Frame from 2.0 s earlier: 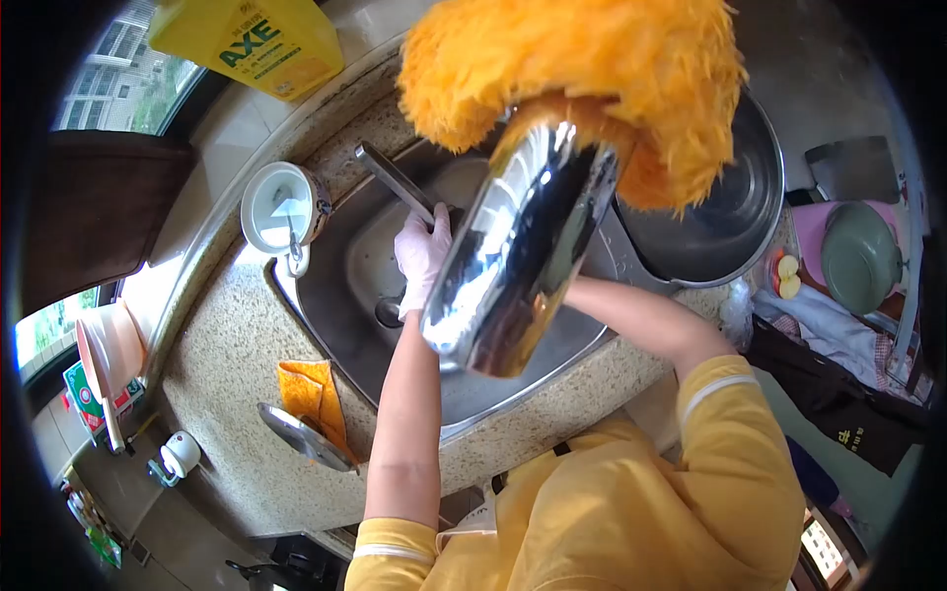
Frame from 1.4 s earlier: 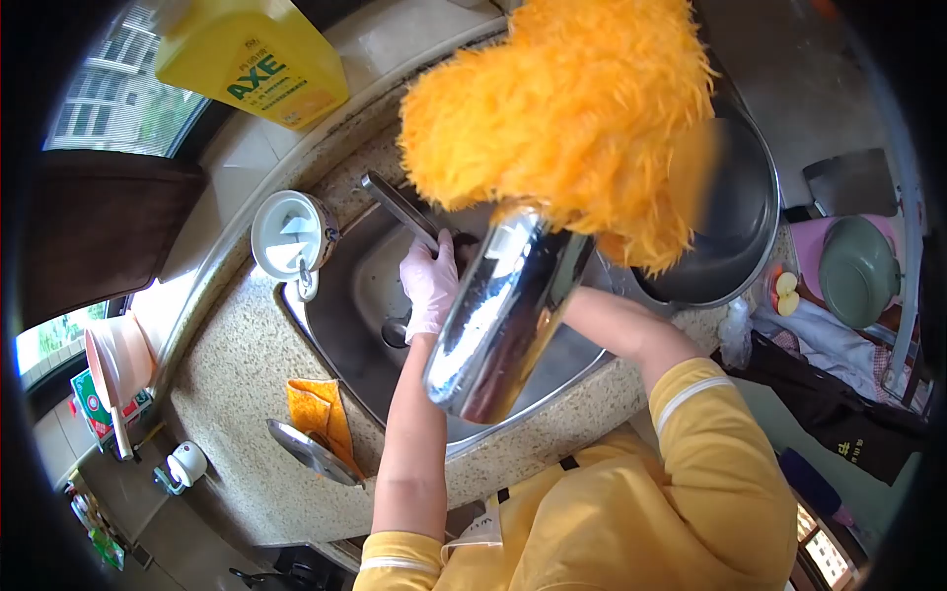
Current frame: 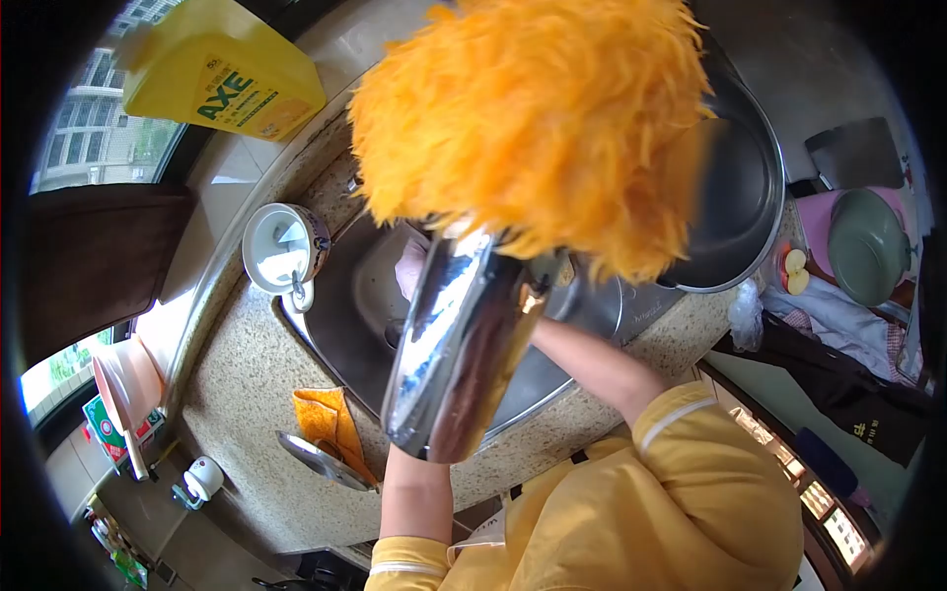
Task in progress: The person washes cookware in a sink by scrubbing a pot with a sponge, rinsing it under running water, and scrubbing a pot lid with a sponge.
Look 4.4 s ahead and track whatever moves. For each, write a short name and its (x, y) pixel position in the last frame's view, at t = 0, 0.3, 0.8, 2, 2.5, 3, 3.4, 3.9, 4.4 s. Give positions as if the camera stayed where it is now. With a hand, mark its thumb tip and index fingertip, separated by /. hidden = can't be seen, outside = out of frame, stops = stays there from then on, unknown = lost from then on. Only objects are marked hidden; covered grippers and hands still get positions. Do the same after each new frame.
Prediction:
steel saucepan with long handle: hidden (452, 247) (464, 272) (467, 291) stops
gray scouring cloth: hidden hidden hidden (465, 229) (484, 265) (501, 298) (471, 240) stops
left hand: (436, 247)/(428, 238) (438, 234)/(432, 237) (437, 231)/(433, 235) (432, 226)/(429, 232) (444, 230)/(438, 232) stops
right hand: (448, 276)/(432, 263) (462, 279)/(452, 269) (499, 288)/(499, 292) (472, 246)/(474, 243) (457, 292)/(448, 282) (495, 285)/(489, 281) (478, 258)/(466, 255) (494, 328)/(495, 329) (482, 262)/(471, 258)

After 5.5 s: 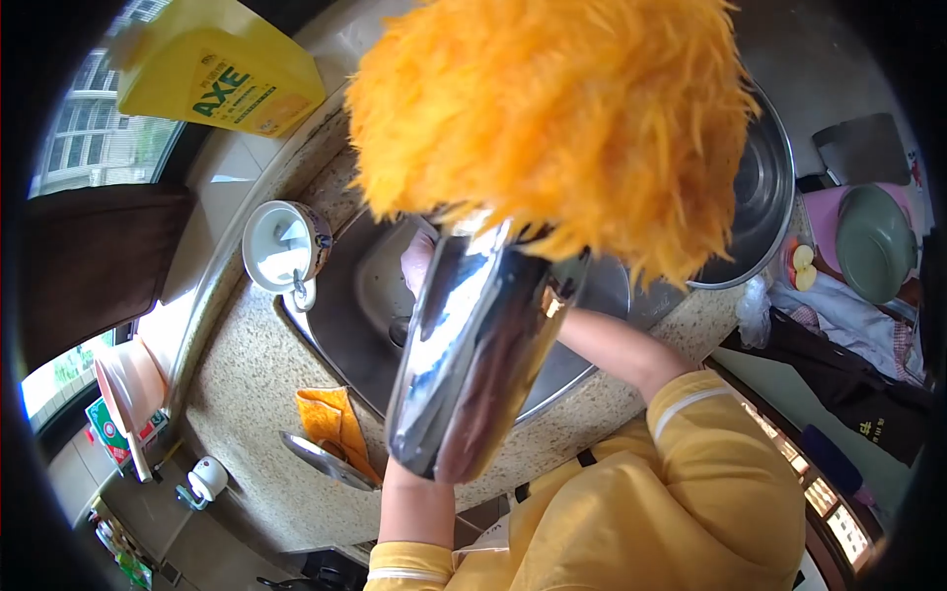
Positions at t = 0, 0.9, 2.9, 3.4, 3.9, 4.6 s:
steel saucepan with long handle: hidden (428, 227) hidden hidden hidden (481, 309)
left hand: (436, 237)/(427, 226) (453, 230)/(447, 227) (447, 232)/(443, 227) (428, 302)/(425, 292) (425, 329)/(422, 321) (444, 229)/(436, 224)
right hand: (465, 283)/(455, 281) (484, 235)/(484, 220) (471, 299)/(469, 293) (456, 299)/(450, 296) (456, 271)/(446, 268) (475, 325)/(462, 315)

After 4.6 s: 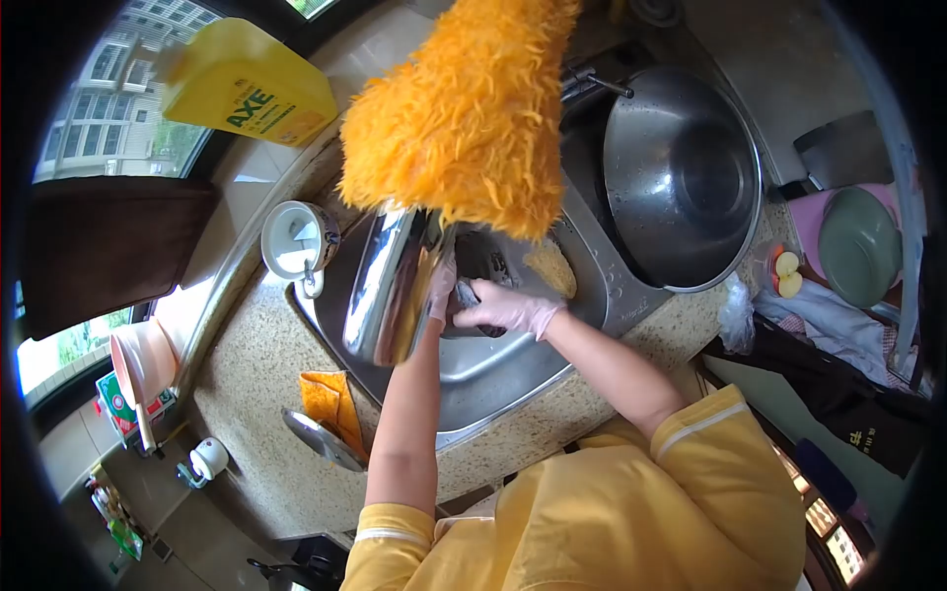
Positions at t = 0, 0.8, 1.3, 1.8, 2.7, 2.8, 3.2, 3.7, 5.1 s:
steel saucepan with long handle: (471, 306) (482, 304) (468, 283) (474, 279) (474, 291) (468, 302) (443, 293) (470, 323) (445, 318)
gray scouring cloth: hidden (500, 307) hidden hidden hidden (470, 233) (507, 294) hidden (484, 297)
left hand: (440, 233)/(435, 229) (432, 344)/(424, 338) (461, 338)/(455, 339) (466, 343)/(461, 343) (456, 373)/(451, 368) (454, 390)/(454, 387) (475, 364)/(474, 373) (503, 362)/(489, 373) (475, 387)/(473, 382)
right hand: (463, 319)/(452, 310) (521, 317)/(499, 306) (448, 281)/(453, 260) (452, 265)/(443, 249) (457, 231)/(448, 232) (471, 224)/(457, 234) (508, 280)/(500, 254) (450, 315)/(443, 306) (473, 321)/(479, 277)

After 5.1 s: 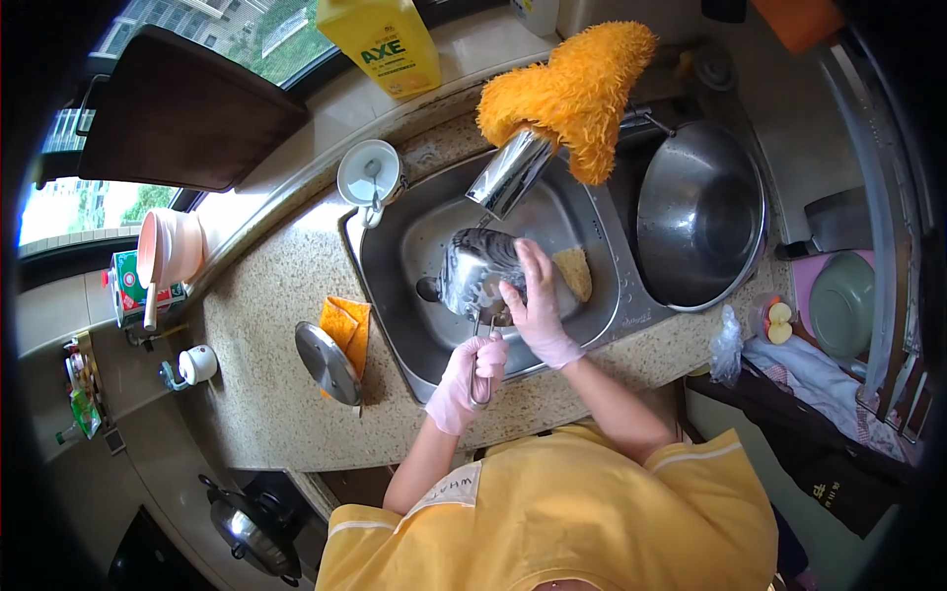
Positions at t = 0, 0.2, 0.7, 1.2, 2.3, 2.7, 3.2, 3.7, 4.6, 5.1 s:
steel saucepan with long handle: (482, 273) (482, 267) (492, 274) (487, 282) (515, 289) (503, 289) (497, 280) (485, 268) stops
gray scouring cloth: (521, 263) (524, 269) (529, 282) hidden (524, 236) (536, 242) (549, 249) (497, 251) hidden hidden
left hand: (491, 341)/(490, 335) (498, 343)/(496, 331) (498, 355)/(492, 349) (492, 349)/(487, 350) (465, 363)/(465, 362) (483, 352)/(475, 351) (507, 338)/(510, 335) (482, 321)/(480, 331) (477, 324)/(467, 341) (476, 324)/(466, 342)
right hand: (506, 281)/(521, 245) (538, 252)/(542, 244) (529, 253)/(509, 260) (505, 274)/(502, 275) (533, 229)/(516, 227) (506, 266)/(499, 245) (534, 255)/(551, 233) (496, 261)/(492, 254) (476, 276)/(477, 279) (472, 251)/(470, 255)

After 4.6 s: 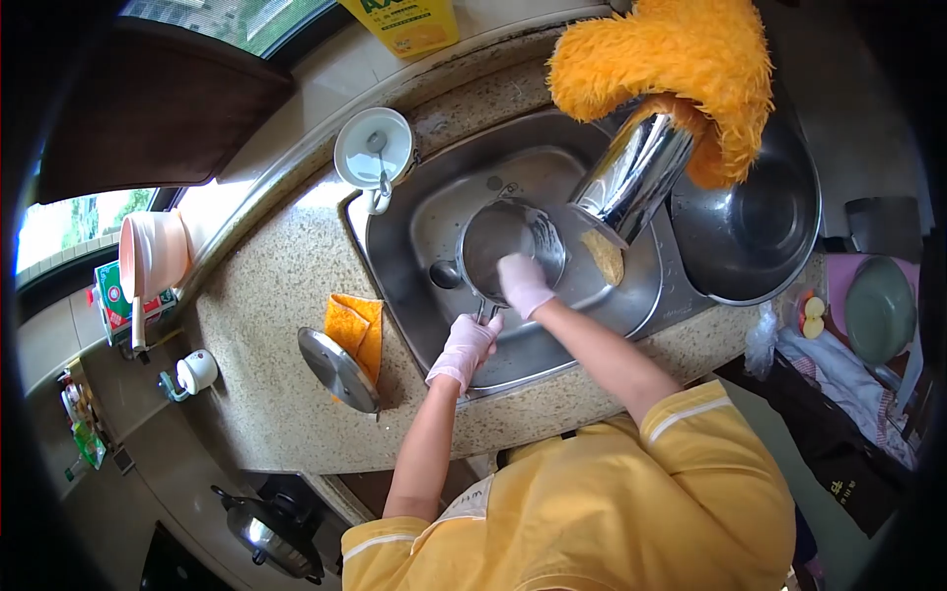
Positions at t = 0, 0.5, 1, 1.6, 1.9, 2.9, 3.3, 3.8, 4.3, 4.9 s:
chrome faucet lever: (726, 106) (726, 106) (726, 106) (726, 106) (726, 106) (726, 106) (714, 89) (723, 86) hidden hidden
right hand: (498, 259)/(498, 262) (494, 232)/(491, 236) (520, 257)/(517, 257) (535, 281)/(534, 278) (543, 272)/(542, 271) (567, 252)/(566, 255) (726, 80)/(704, 103) (727, 76)/(708, 95) (725, 75)/(704, 92) (511, 263)/(507, 250)

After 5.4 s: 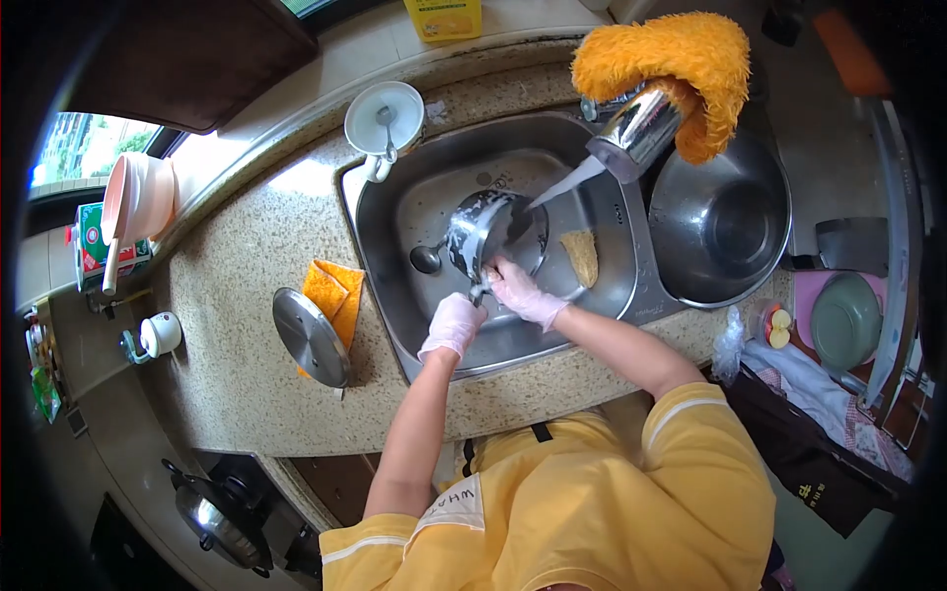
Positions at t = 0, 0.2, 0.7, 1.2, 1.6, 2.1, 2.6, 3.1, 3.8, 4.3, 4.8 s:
steel saucepan with long handle: (496, 238) (494, 242) (497, 240) (494, 243) (494, 242) (500, 233) (524, 237) stops
left hand: (479, 310)/(471, 313) (481, 311)/(471, 314) (482, 311)/(469, 314) (481, 312)/(469, 317) (483, 311)/(469, 320) (496, 208)/(508, 226) (513, 194)/(509, 190) stops
right hand: (486, 274)/(490, 270) (524, 257)/(522, 247) (479, 268)/(478, 262) (490, 224)/(483, 217) (493, 236)/(492, 234) (493, 276)/(490, 262) (528, 265)/(517, 256) (502, 243)/(493, 235) (521, 216)/(527, 211) (504, 218)/(488, 212) (504, 202)/(480, 201)

